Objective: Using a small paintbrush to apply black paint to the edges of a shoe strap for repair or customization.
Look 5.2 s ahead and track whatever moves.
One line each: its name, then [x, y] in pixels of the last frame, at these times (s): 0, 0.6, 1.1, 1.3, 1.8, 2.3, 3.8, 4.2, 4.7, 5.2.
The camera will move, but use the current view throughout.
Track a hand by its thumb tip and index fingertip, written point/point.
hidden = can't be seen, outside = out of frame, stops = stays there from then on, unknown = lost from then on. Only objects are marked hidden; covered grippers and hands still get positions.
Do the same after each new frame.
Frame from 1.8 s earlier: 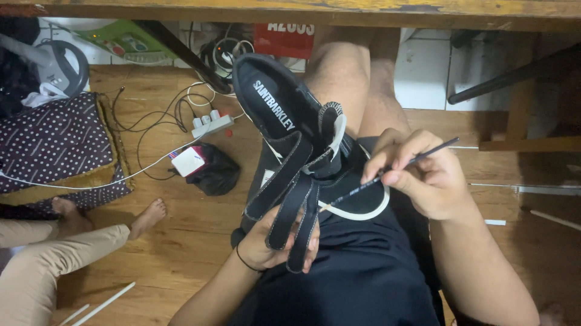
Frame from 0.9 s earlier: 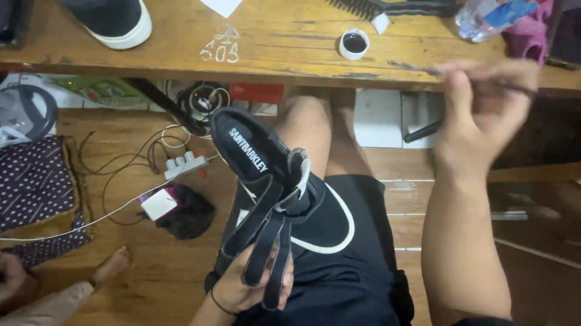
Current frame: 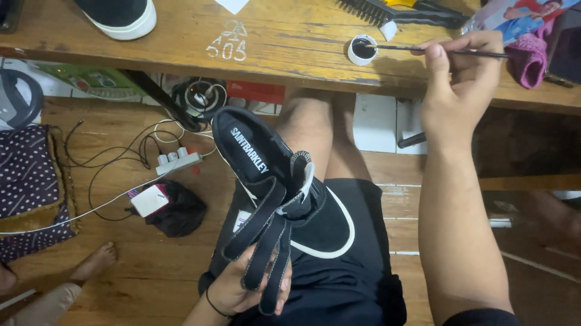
thin black paintbrush: [434, 50] [453, 47] [353, 212] [347, 211] [345, 208] [350, 212] [356, 222] [357, 226] [359, 222] [384, 209]
right hand: [436, 41]/[454, 46] [485, 49]/[493, 52] [363, 204]/[370, 200] [351, 208]/[358, 203] [349, 208]/[357, 204] [353, 210]/[363, 207] [360, 223]/[373, 220] [363, 223]/[373, 221] [364, 220]/[376, 218] [394, 209]/[407, 202]

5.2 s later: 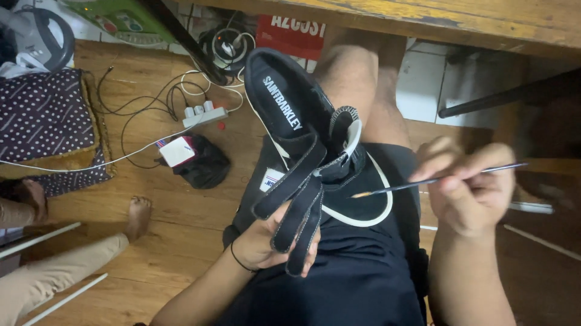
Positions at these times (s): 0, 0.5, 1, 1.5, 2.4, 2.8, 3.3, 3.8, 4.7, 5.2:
thin black paintbrush: [434, 180] outside outside [556, 46] [393, 172] [388, 173] [393, 172] [406, 194] [369, 239] [371, 241]
left hand: [298, 246]/[313, 216] [295, 245]/[309, 214] [290, 245]/[305, 220] [293, 246]/[316, 205] [287, 246]/[314, 207] [291, 249]/[315, 207] [288, 247]/[315, 210] [291, 248]/[313, 220] [290, 247]/[314, 218] [291, 248]/[315, 214]
right hand: [447, 180]/[465, 174] outside outside [577, 66]/outside [402, 167]/[415, 161] [394, 168]/[407, 163] [400, 171]/[416, 165] [412, 197]/[435, 193] [386, 235]/[368, 230] [384, 238]/[381, 259]

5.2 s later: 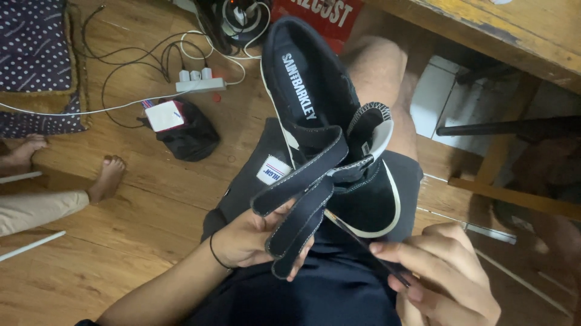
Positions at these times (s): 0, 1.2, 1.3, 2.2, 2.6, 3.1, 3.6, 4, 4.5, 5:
thin black paintbrush: [383, 259] [384, 266] [390, 265] [384, 265] [381, 271] [384, 266] [391, 265] [387, 267] [386, 269] [388, 272]
left hand: [285, 247]/[315, 214] [282, 244]/[311, 219] [283, 245]/[312, 220] [282, 245]/[311, 220] [281, 245]/[311, 221] [281, 244]/[309, 224] [282, 246]/[314, 216] [280, 244]/[313, 217] [280, 245]/[314, 216] [278, 244]/[312, 221]
right hand: [401, 260]/[391, 281] [398, 275]/[393, 275] [409, 276]/[408, 287] [416, 274]/[388, 267] [403, 277]/[381, 264] [412, 269]/[391, 265] [413, 270]/[394, 261] [416, 273]/[395, 273] [417, 270]/[393, 273] [414, 275]/[397, 276]

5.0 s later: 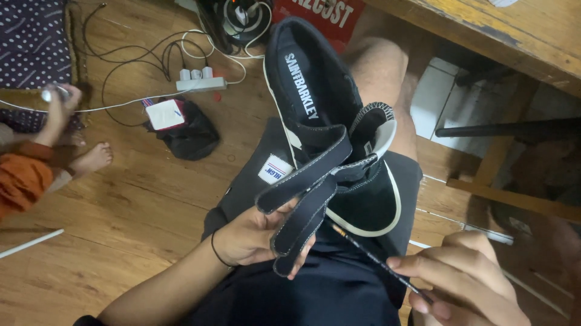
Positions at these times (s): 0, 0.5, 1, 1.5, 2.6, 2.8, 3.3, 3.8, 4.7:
thin black paintbrush: [390, 271] [389, 273] [387, 270] [388, 264] outside outside outside [567, 102] [420, 260]
left hand: [282, 243]/[314, 221] [283, 244]/[314, 219] [281, 243]/[318, 209] [281, 244]/[317, 209] [287, 244]/[298, 232] [286, 243]/[297, 233] [286, 244]/[299, 225] [269, 233]/[314, 206] [285, 252]/[313, 197]
right hand: [417, 274]/[399, 275] [412, 281]/[394, 270] [416, 277]/[398, 282] [414, 283]/[405, 282] outside outside outside unknown

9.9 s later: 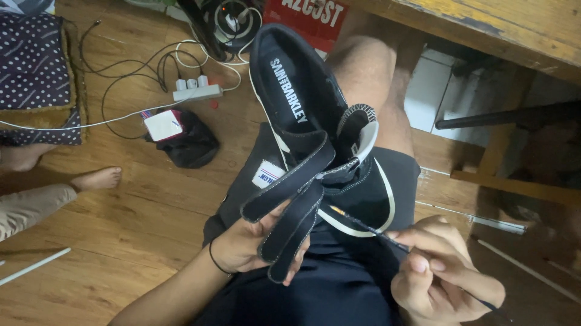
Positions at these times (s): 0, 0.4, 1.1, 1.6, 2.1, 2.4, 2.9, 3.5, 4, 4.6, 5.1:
thin black paintbrush: [416, 255] [420, 250] [416, 252] [416, 253] [417, 254] [417, 254] [420, 244] [424, 240] [419, 237] [421, 240] [421, 233]
right hand: [418, 256]/[446, 267] [421, 248]/[447, 262] [420, 253]/[447, 266] [420, 251]/[447, 265] [422, 254]/[446, 266] [420, 254]/[446, 266] [430, 247]/[455, 255] [428, 238]/[450, 246] [424, 236]/[444, 243] [427, 237]/[447, 245] [427, 232]/[447, 242]

